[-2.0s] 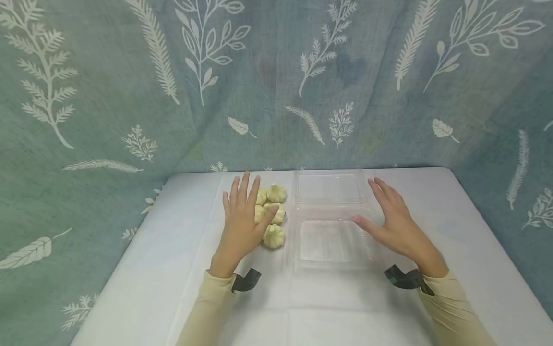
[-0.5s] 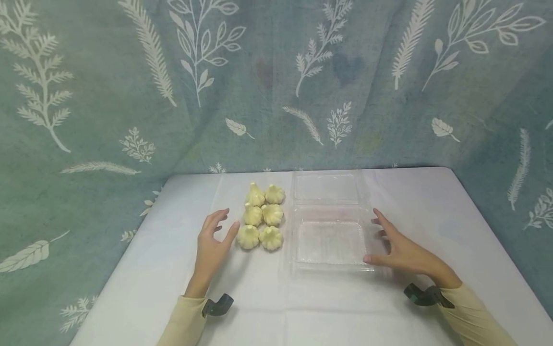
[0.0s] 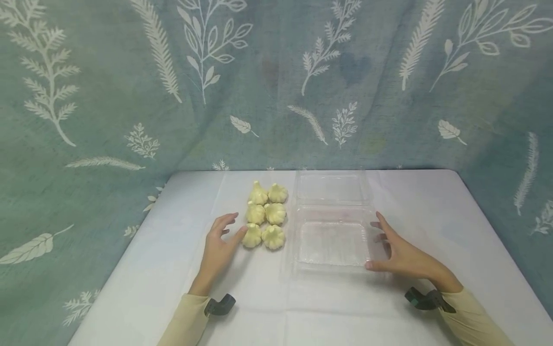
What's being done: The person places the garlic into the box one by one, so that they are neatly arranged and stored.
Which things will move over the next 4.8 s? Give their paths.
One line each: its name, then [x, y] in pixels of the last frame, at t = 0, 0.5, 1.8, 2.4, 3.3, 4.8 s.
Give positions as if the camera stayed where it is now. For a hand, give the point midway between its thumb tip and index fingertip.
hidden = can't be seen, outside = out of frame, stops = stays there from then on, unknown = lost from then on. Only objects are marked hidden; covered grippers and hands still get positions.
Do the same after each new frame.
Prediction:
garlic bulb: [252, 236] [251, 235] [249, 235] [252, 230] [264, 220] [298, 191]
left hand: [232, 221] [238, 230] [238, 231] [239, 226] [252, 218] [284, 189]

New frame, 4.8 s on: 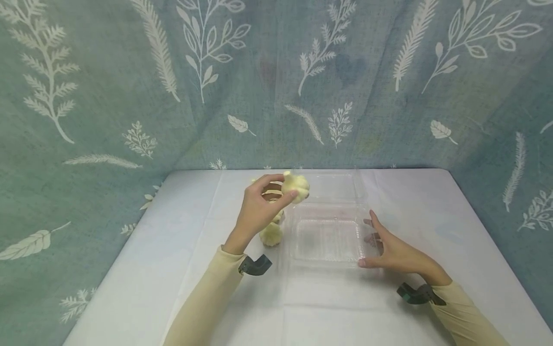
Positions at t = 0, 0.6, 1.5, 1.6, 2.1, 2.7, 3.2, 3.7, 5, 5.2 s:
garlic bulb: [296, 187] [316, 185] [341, 196] [343, 197] [349, 206] [350, 213] [350, 217] [351, 222] [352, 227] [353, 227]
left hand: [282, 186] [303, 183] [328, 195] [329, 196] [336, 204] [338, 213] [337, 216] [339, 219] [341, 225] [341, 225]

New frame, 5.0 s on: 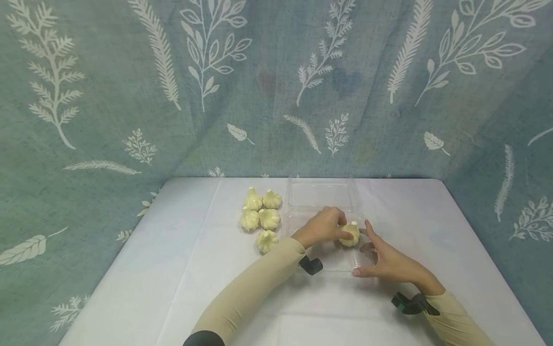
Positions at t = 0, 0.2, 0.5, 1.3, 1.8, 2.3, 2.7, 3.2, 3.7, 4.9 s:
left hand: [338, 232] [338, 232] [338, 232] [331, 217] [310, 204] [274, 199] [244, 188] [232, 190] [232, 199] [237, 216]

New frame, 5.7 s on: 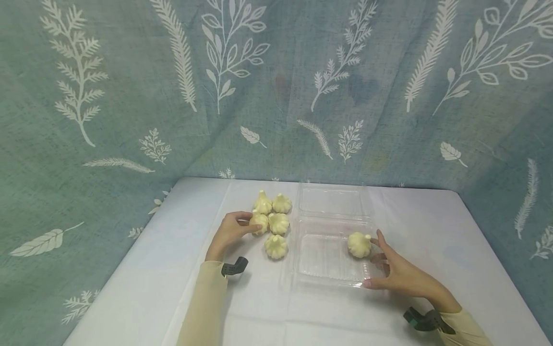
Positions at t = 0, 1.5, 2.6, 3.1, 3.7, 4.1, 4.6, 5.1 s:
garlic bulb: [259, 223] [256, 208] [268, 202] [278, 202] [297, 205] [318, 209] [336, 220] [348, 228]
left hand: [247, 220] [244, 206] [255, 199] [263, 200] [281, 203] [301, 208] [319, 218] [331, 225]

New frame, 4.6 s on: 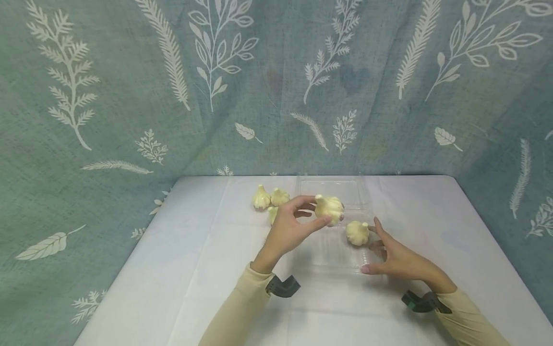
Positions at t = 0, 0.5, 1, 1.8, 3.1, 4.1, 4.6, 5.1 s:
garlic bulb: [329, 210] [342, 217] [350, 226] [357, 236] [361, 252] stops
left hand: [314, 209] [326, 216] [336, 224] [345, 235] [350, 251] [351, 254] stops

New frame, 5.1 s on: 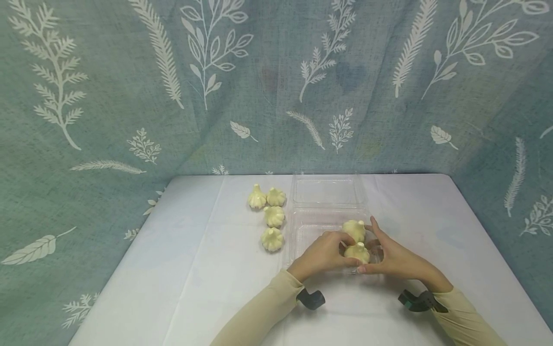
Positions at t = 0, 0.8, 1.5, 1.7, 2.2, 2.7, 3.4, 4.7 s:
left hand: [347, 256] [337, 237] [295, 204] [282, 197] [251, 184] [235, 178] [227, 179] [238, 198]

